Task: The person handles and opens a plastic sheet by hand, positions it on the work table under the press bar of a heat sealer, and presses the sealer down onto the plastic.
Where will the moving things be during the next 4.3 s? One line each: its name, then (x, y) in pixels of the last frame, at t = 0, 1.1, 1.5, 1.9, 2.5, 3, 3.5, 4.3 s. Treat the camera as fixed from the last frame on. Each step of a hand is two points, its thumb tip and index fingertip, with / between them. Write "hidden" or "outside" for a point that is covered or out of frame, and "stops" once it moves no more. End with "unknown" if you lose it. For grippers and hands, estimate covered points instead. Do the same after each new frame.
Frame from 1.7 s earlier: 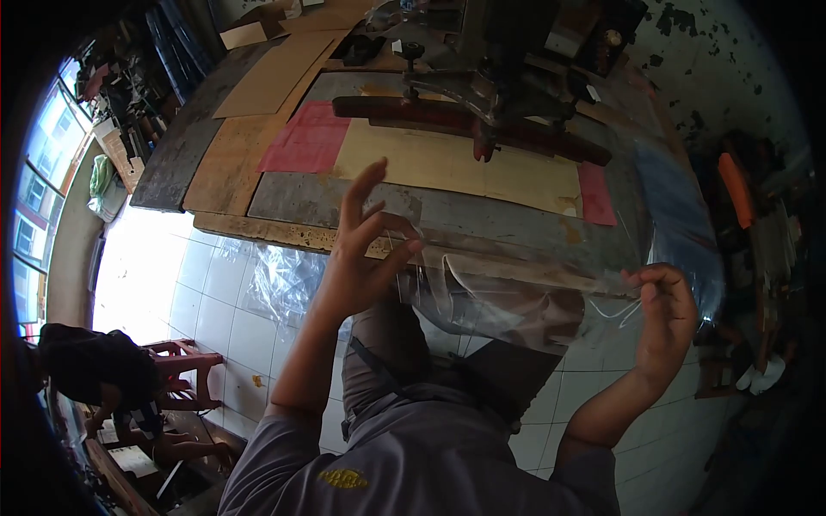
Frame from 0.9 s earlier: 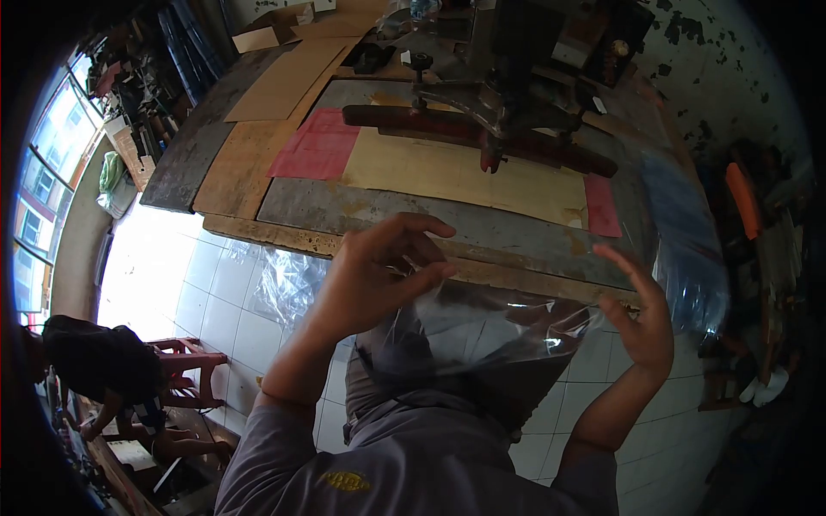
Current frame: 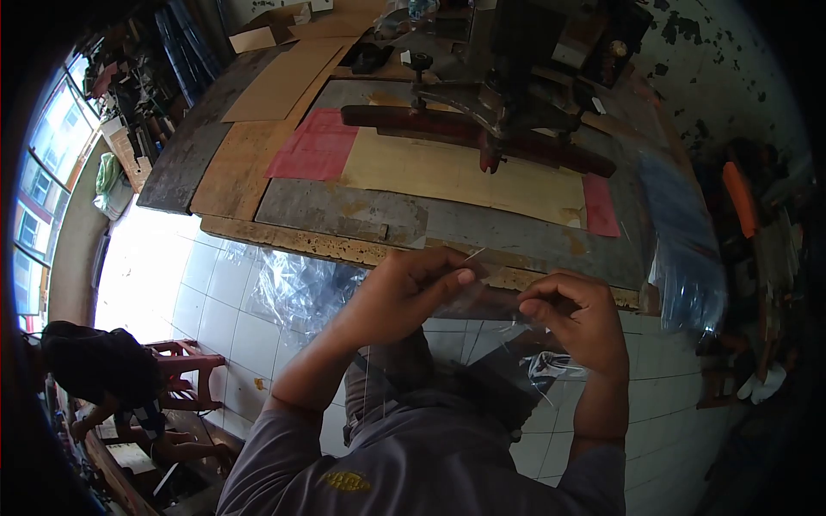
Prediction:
clear plastic sheet: (471, 348) (477, 355) (477, 354) (475, 354) (472, 354) (473, 354) (475, 355) (461, 327)
left hand: (469, 281)/(473, 272) (476, 272)/(491, 264) (476, 281)/(493, 254) (473, 282)/(494, 246) (473, 278)/(495, 251) (475, 269)/(489, 262) (479, 271)/(493, 265) (412, 218)/(424, 211)
right hand: (522, 309)/(523, 299) (528, 307)/(531, 293) (530, 304)/(530, 282) (531, 305)/(524, 270) (507, 295)/(514, 273) (508, 295)/(512, 281) (510, 298)/(515, 285) (525, 326)/(533, 269)

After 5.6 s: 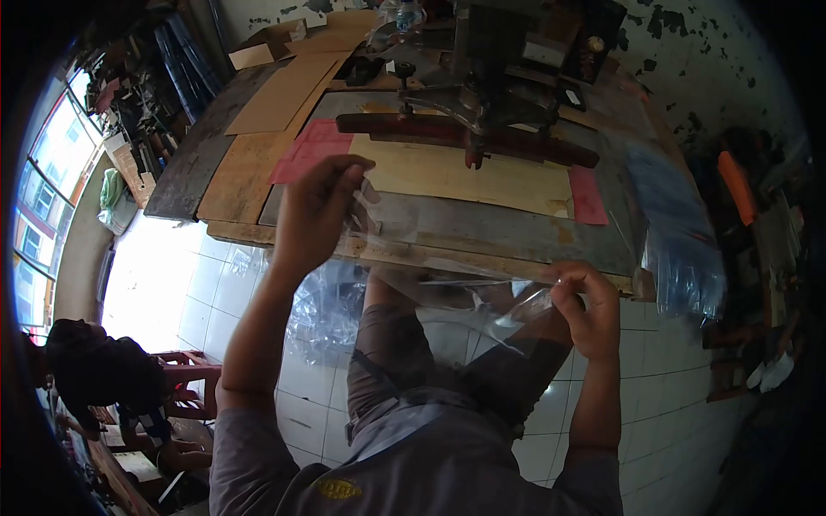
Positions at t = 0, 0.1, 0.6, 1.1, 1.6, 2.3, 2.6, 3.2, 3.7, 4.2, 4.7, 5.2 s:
clear plastic sheet: (445, 303) (450, 317) (455, 315) (446, 309) (438, 311) (439, 311) (441, 308) (446, 303) (459, 294) (465, 271) (465, 249) (466, 237)
left hand: (358, 172)/(368, 169) (368, 193)/(377, 190) (372, 220)/(382, 216) (360, 230)/(371, 226) (348, 232)/(357, 228) (350, 236)/(358, 231) (351, 236)/(359, 232) (367, 232)/(370, 224) (385, 206)/(375, 184) (392, 186)/(391, 176) (401, 170)/(411, 160) (414, 188)/(411, 167)
right hand: (550, 292)/(557, 290) (557, 280)/(567, 282) (556, 265)/(559, 265) (544, 272)/(550, 274) (541, 272)/(547, 271) (544, 267)/(549, 265) (546, 264)/(551, 259) (557, 250)/(562, 239) (560, 215)/(568, 208) (557, 201)/(565, 195) (543, 183)/(546, 176) (545, 189)/(540, 177)

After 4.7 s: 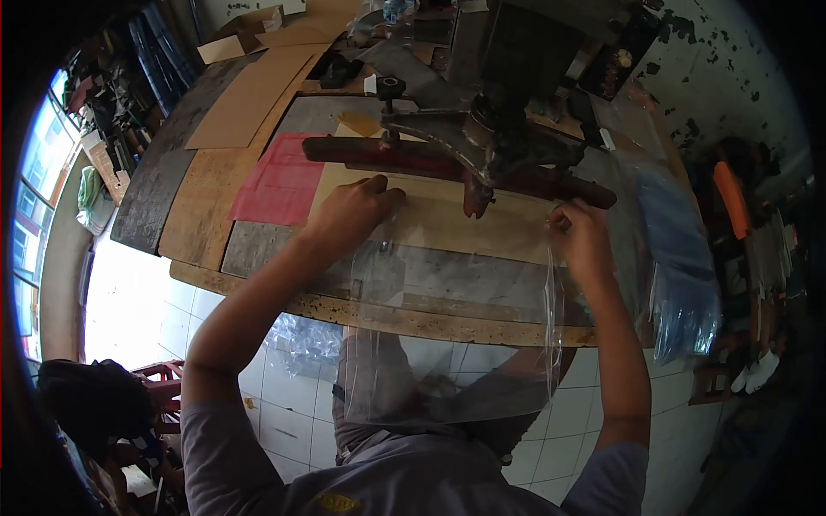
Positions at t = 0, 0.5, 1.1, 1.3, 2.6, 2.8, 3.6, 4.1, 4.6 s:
clear plastic sheet: (458, 310) (461, 304) (462, 304) (466, 301) (470, 281) (468, 281) (455, 286) stops
left hand: (384, 211)/(396, 198) (400, 242)/(396, 212) (388, 251)/(390, 214) (387, 245)/(390, 209) (386, 233)/(388, 193) stops
right hand: (552, 229)/(556, 221) (555, 242)/(550, 225) (557, 248)/(552, 230) (557, 242)/(552, 224) (553, 230)/(550, 216) stops

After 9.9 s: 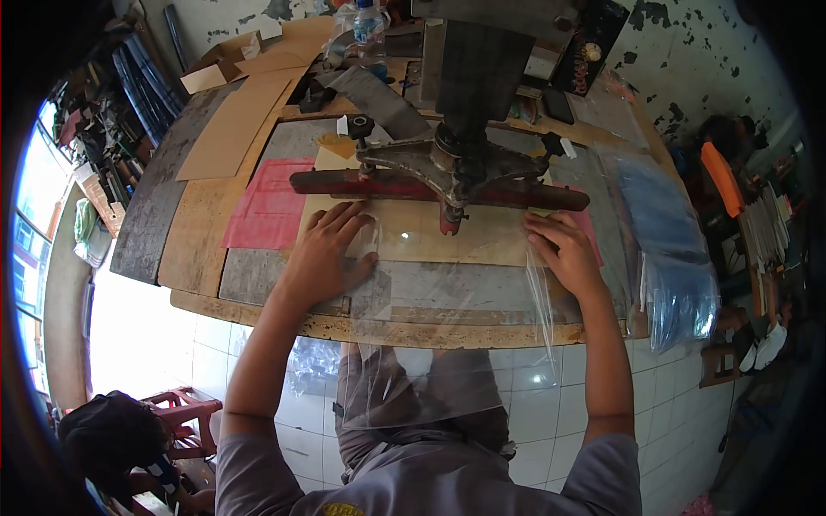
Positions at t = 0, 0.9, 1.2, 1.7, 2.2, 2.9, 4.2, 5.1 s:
left hand: (369, 256)/(367, 220) (322, 328)/(275, 320) (331, 317)/(277, 325) stops
right hand: (533, 239)/(531, 223) (575, 348)/(604, 327) stops

